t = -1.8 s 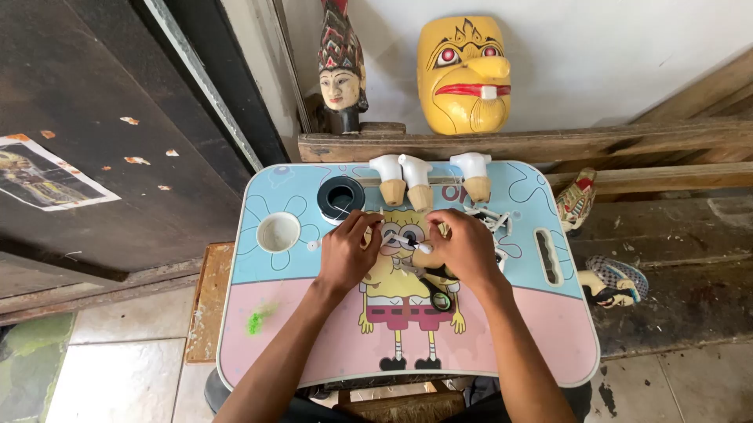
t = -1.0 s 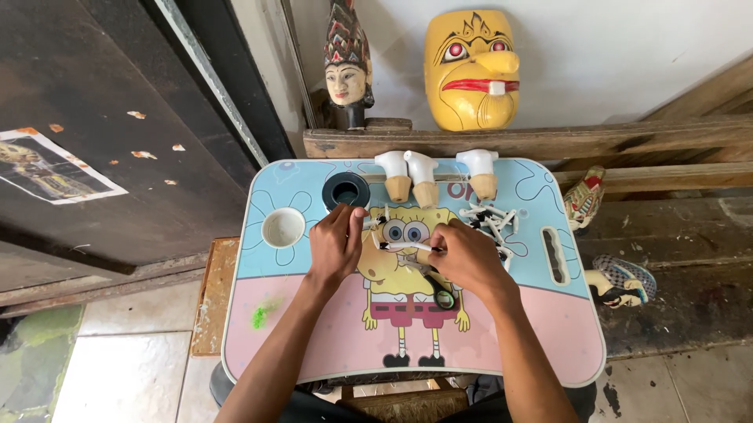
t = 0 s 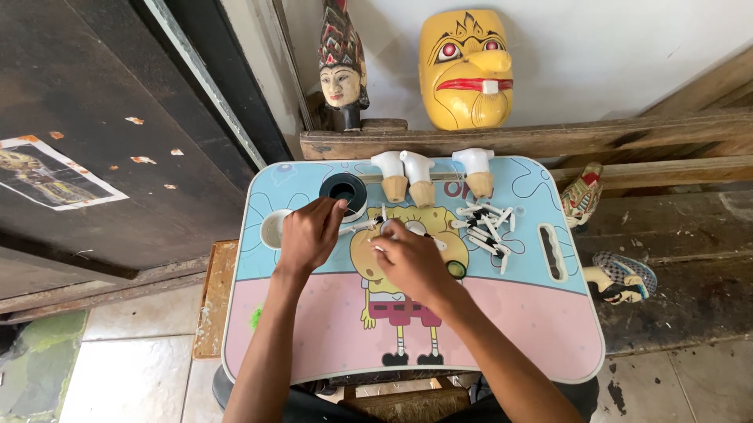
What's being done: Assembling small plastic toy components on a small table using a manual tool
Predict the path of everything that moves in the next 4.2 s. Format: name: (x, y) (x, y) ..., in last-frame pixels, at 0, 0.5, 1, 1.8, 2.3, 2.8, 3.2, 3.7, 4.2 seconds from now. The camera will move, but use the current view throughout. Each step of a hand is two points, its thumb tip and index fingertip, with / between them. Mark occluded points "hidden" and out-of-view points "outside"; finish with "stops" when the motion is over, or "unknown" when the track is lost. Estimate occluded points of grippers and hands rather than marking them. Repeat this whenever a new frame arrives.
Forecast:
white and black jointed puppet arm: (419, 233) (419, 233) (419, 233) (419, 233) (394, 242) (385, 262) stops
white and black jointed puppet arm: (369, 222) (369, 222) (369, 222) (369, 222) (369, 222) (380, 218) (390, 232) (385, 239) (385, 239)
thin white string: (348, 208) (346, 208) (414, 219) (410, 226) (398, 234) (400, 227) (401, 222) stops
left hand: (342, 200)/(336, 224) (341, 200)/(340, 215) (360, 227)/(371, 219) (373, 236)/(387, 204) (384, 249)/(392, 235) (367, 228)/(373, 219) (379, 235)/(386, 229) (358, 212)/(353, 221) (349, 217)/(344, 208)
right hand: (378, 254)/(375, 248) (338, 272)/(335, 272) (417, 219)/(416, 215) (416, 228)/(416, 225) (405, 238)/(401, 235) (383, 255)/(378, 254) (407, 226)/(404, 223) stops

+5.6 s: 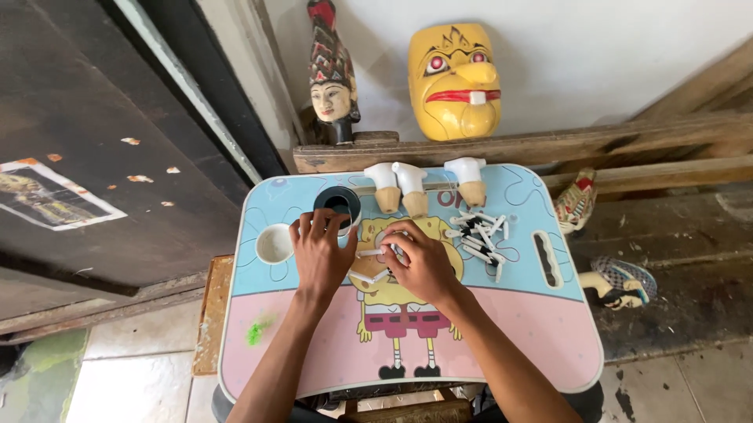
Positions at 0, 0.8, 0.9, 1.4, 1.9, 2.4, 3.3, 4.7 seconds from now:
thin white string: (384, 243) (380, 239) (383, 237) (397, 231) (381, 238) (400, 228) (362, 239) (386, 224)
left hand: (352, 228)/(346, 222) (370, 235)/(373, 234) (368, 234)/(371, 234) (353, 229)/(348, 224) (372, 237)/(375, 236) (333, 216)/(334, 213) (351, 221)/(354, 216) (375, 235)/(373, 228)
right hand: (389, 248)/(385, 246) (388, 247)/(387, 246) (392, 241)/(389, 240) (400, 234)/(396, 234) (390, 246)/(383, 242) (399, 232)/(393, 226) (375, 258)/(372, 255) (405, 226)/(400, 219)

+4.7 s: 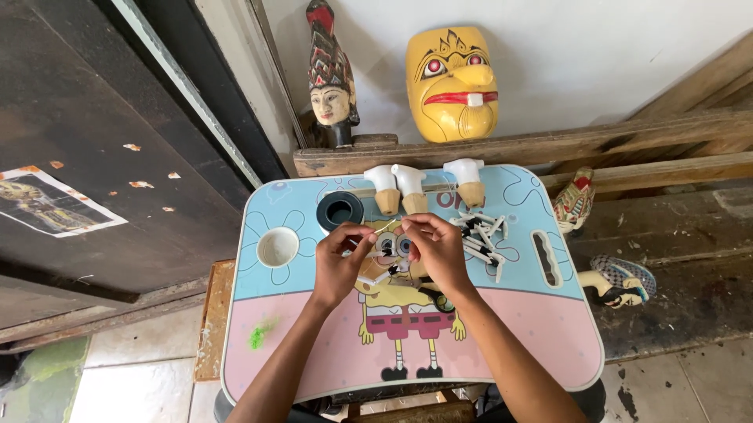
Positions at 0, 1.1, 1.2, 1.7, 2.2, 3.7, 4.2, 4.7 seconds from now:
thin white string: (387, 226) (391, 241) (390, 242) (385, 237) (387, 237) (377, 237) (371, 233) (383, 235)
left hand: (376, 236)/(374, 229) (381, 241)/(381, 229) (381, 242)/(385, 235) (377, 241)/(378, 235) (382, 246)/(385, 227) (371, 233)/(371, 227) (347, 222)/(351, 222) (353, 227)/(357, 230)
right hand: (405, 227)/(401, 220) (387, 246)/(381, 237) (390, 249)/(382, 239) (385, 246)/(385, 232) (392, 236)/(387, 234) (385, 251)/(383, 253) (391, 246)/(395, 246) (397, 240)/(390, 220)

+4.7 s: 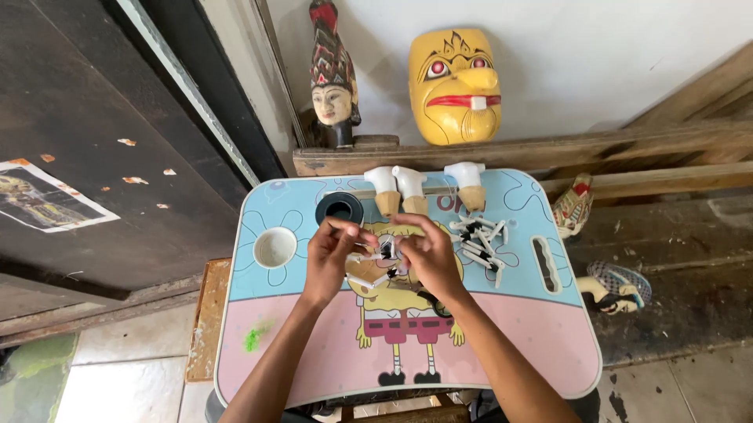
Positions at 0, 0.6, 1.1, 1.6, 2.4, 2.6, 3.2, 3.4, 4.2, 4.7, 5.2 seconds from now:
white and black jointed puppet arm: (372, 283) (372, 283) (372, 283) (372, 283) (372, 283) (372, 283) (372, 283) (383, 268) (344, 242) (362, 254) (375, 255)
thin white string: (384, 236) (377, 244) (392, 241) (393, 244) (397, 236) (404, 229) (410, 234) (412, 233) (406, 226) (396, 232) (394, 236)
left hand: (354, 228)/(357, 231) (384, 251)/(386, 248) (385, 250)/(388, 249) (390, 255)/(390, 253) (387, 255)/(389, 247) (384, 250)/(384, 236) (392, 269)/(395, 260) (394, 268)/(396, 261) (352, 236)/(351, 222) (383, 246)/(370, 223) (392, 255)/(380, 230)
right hand: (398, 242)/(391, 221) (379, 250)/(373, 244) (398, 236)/(390, 233) (397, 231)/(391, 229) (410, 230)/(413, 217) (420, 222)/(422, 209) (428, 216)/(435, 202) (425, 217)/(433, 205) (415, 224)/(423, 208) (402, 238)/(408, 217) (398, 238)/(402, 221)

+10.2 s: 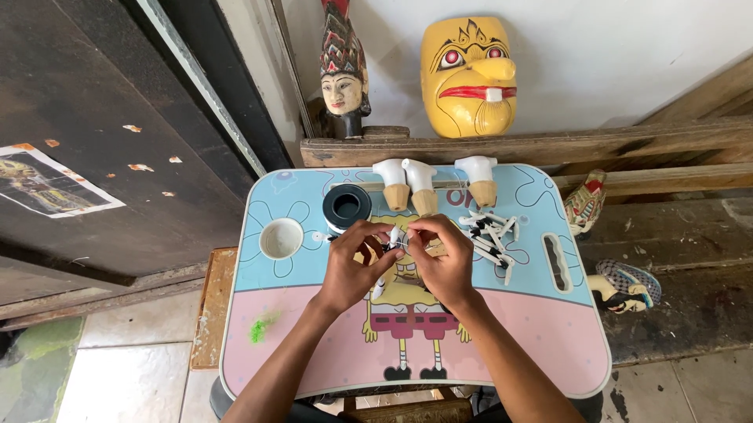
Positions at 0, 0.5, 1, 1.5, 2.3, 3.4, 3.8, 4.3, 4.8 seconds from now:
white and black jointed puppet arm: (387, 256) (385, 255) (380, 251) (370, 255) (359, 253) (385, 250) (388, 252) (387, 255) (384, 260)
thin white string: (406, 233) (399, 232) (396, 230) (388, 237) (384, 235) (399, 236) stops
left hand: (402, 253)/(392, 228) (399, 250)/(388, 226) (391, 241)/(382, 218) (391, 250)/(393, 242) (388, 241)/(385, 231) (393, 248)/(394, 231) (396, 250)/(395, 232) stops
right hand: (411, 230)/(408, 224) (406, 229)/(399, 222) (410, 232)/(399, 225) (399, 239)/(393, 230) (398, 238)/(391, 235) (405, 239)/(404, 241) (408, 237)/(406, 239) (405, 234)/(401, 232) (407, 233)/(397, 226)

